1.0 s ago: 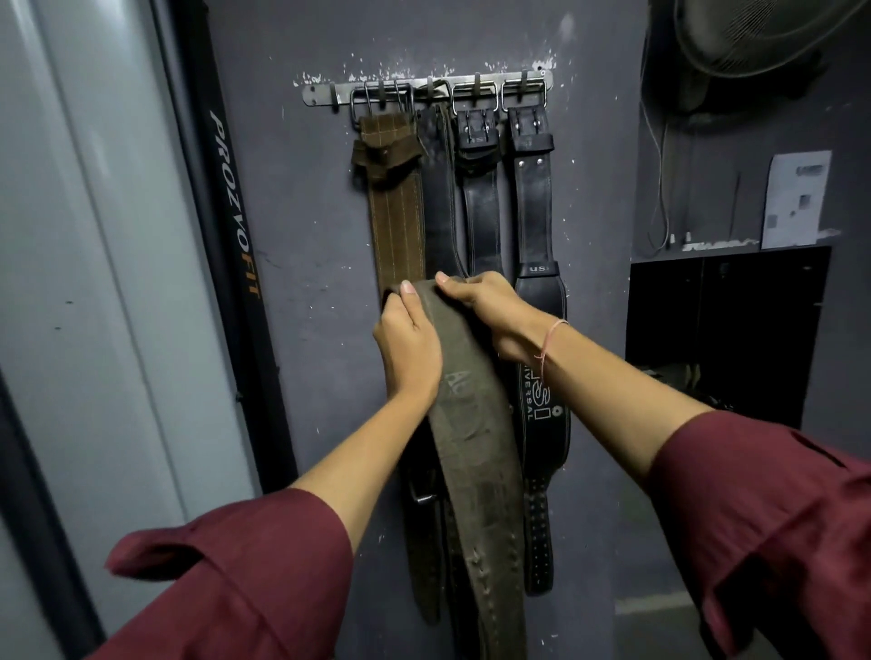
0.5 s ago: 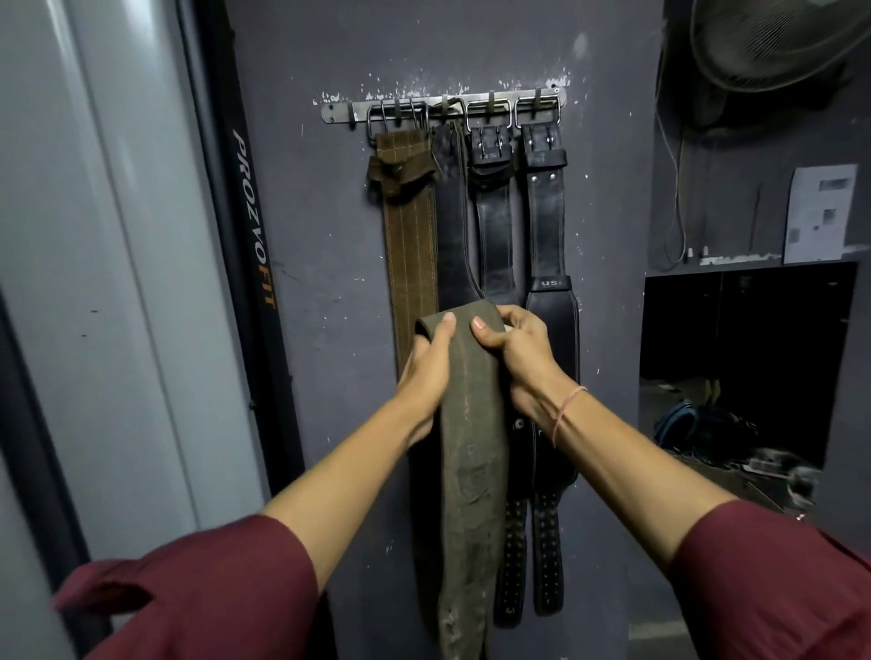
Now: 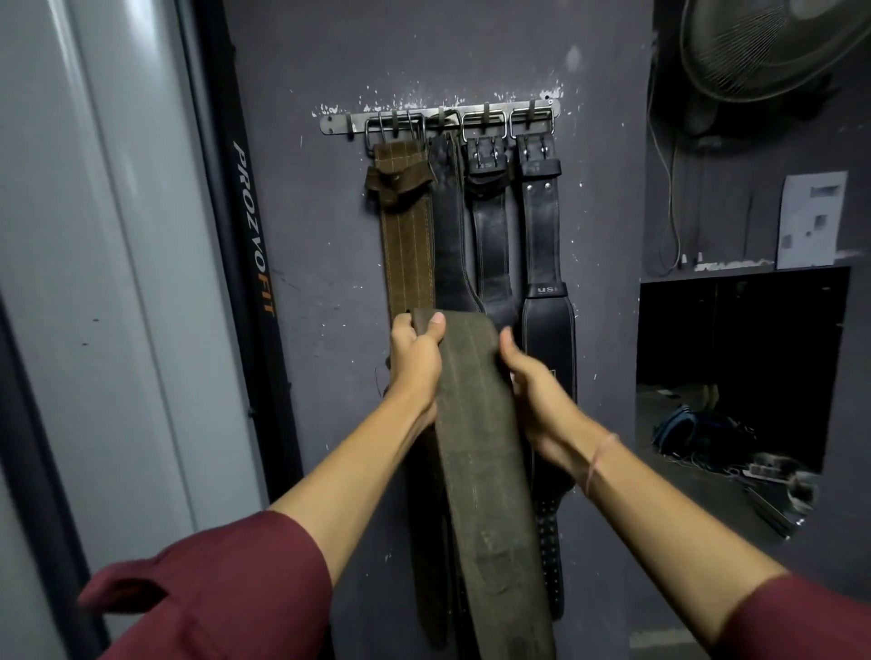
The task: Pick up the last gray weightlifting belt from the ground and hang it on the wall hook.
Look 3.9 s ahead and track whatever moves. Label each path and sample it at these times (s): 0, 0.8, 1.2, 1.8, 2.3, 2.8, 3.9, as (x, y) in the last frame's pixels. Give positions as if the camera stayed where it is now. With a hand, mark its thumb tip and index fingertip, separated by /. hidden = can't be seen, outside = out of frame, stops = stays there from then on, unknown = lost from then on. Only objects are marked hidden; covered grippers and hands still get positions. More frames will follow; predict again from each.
gray-green weightlifting belt: (479, 456) (459, 452) (456, 440) (425, 399) (379, 324) (361, 259) (373, 271)
left hand: (439, 317)/(438, 323) (418, 296)/(411, 303) (431, 305)/(435, 288) (367, 233)/(393, 244) (314, 185)/(333, 215) (306, 117)/(317, 144) (330, 151)/(325, 163)
right hand: (496, 335)/(458, 364) (467, 361)/(468, 341) (497, 265)/(476, 285) (457, 229)/(433, 242) (391, 185)/(382, 190) (373, 124)/(373, 126) (374, 142)/(381, 143)

